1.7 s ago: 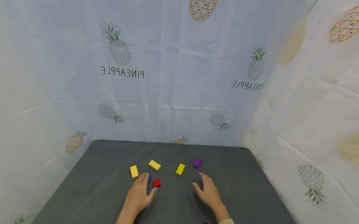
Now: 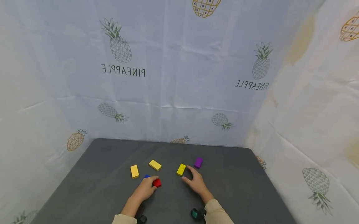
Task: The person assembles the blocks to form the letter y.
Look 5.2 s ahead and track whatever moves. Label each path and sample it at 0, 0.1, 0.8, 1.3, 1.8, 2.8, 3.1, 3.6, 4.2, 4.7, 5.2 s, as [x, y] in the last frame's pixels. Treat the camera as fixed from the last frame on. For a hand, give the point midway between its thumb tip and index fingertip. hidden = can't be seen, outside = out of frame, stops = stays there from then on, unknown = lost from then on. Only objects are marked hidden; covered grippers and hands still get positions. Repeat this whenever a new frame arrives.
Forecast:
small red block: [158, 183] [158, 183] [157, 183] [157, 183] [158, 180] [168, 175] [172, 175] [178, 174] [183, 175] [186, 176] [187, 177]
bright yellow block: [181, 169] [181, 169] [181, 169] [181, 169] [182, 170] [189, 170] [192, 171] stops
left hand: [157, 186] [157, 186] [157, 187] [157, 186] [158, 184] [168, 179] [172, 178] [179, 177] [183, 179] [186, 180] [188, 180]
right hand: [184, 173] [184, 173] [182, 171] [182, 171] [182, 172] [189, 172] [193, 173] stops

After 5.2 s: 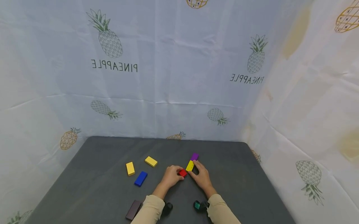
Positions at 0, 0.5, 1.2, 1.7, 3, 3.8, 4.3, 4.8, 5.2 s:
left hand: [184, 176] [185, 176] [186, 177] [186, 176] [161, 170] [136, 190] [136, 202] [135, 210] [134, 214]

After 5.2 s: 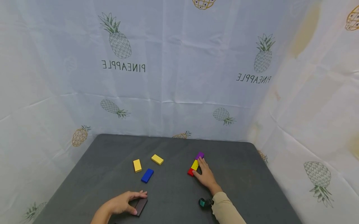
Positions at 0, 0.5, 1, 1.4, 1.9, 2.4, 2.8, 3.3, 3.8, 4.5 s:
dark brown block: [141, 206] [140, 207] [142, 203] [143, 200] [147, 195] [155, 185] [161, 181] [166, 178] [172, 170] [178, 167]
left hand: [141, 209] [139, 211] [141, 207] [142, 204] [146, 197] [154, 186] [161, 183] [166, 178] [172, 171] [178, 169]

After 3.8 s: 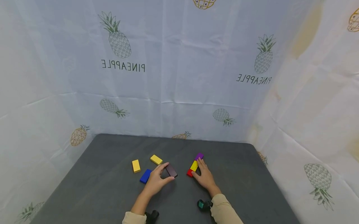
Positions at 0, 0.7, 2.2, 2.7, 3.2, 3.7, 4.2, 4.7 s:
dark brown block: [171, 171] [177, 168] [184, 166] stops
left hand: [171, 172] [178, 170] [183, 168] [184, 170] [178, 166] [170, 160] [158, 159] [156, 159]

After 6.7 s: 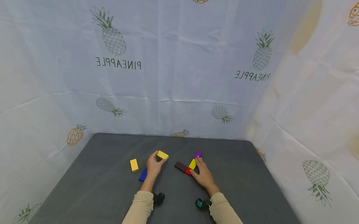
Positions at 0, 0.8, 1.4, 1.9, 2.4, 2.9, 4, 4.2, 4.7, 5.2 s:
pale yellow block: [163, 155] [170, 157] stops
left hand: [161, 157] [169, 158] [171, 160] [170, 161] [169, 161] [165, 162] [150, 167] [149, 167] [146, 172] [145, 176]

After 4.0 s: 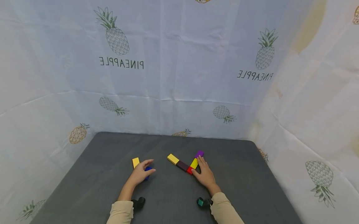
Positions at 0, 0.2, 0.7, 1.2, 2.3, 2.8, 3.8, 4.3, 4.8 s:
blue block: [148, 170] [148, 170] [148, 170] [147, 174] [150, 168] [155, 168] [180, 173] [184, 177] [185, 183]
left hand: [152, 166] [151, 166] [148, 171] [147, 175] [150, 169] [156, 168] [183, 173] [187, 179] [188, 184]

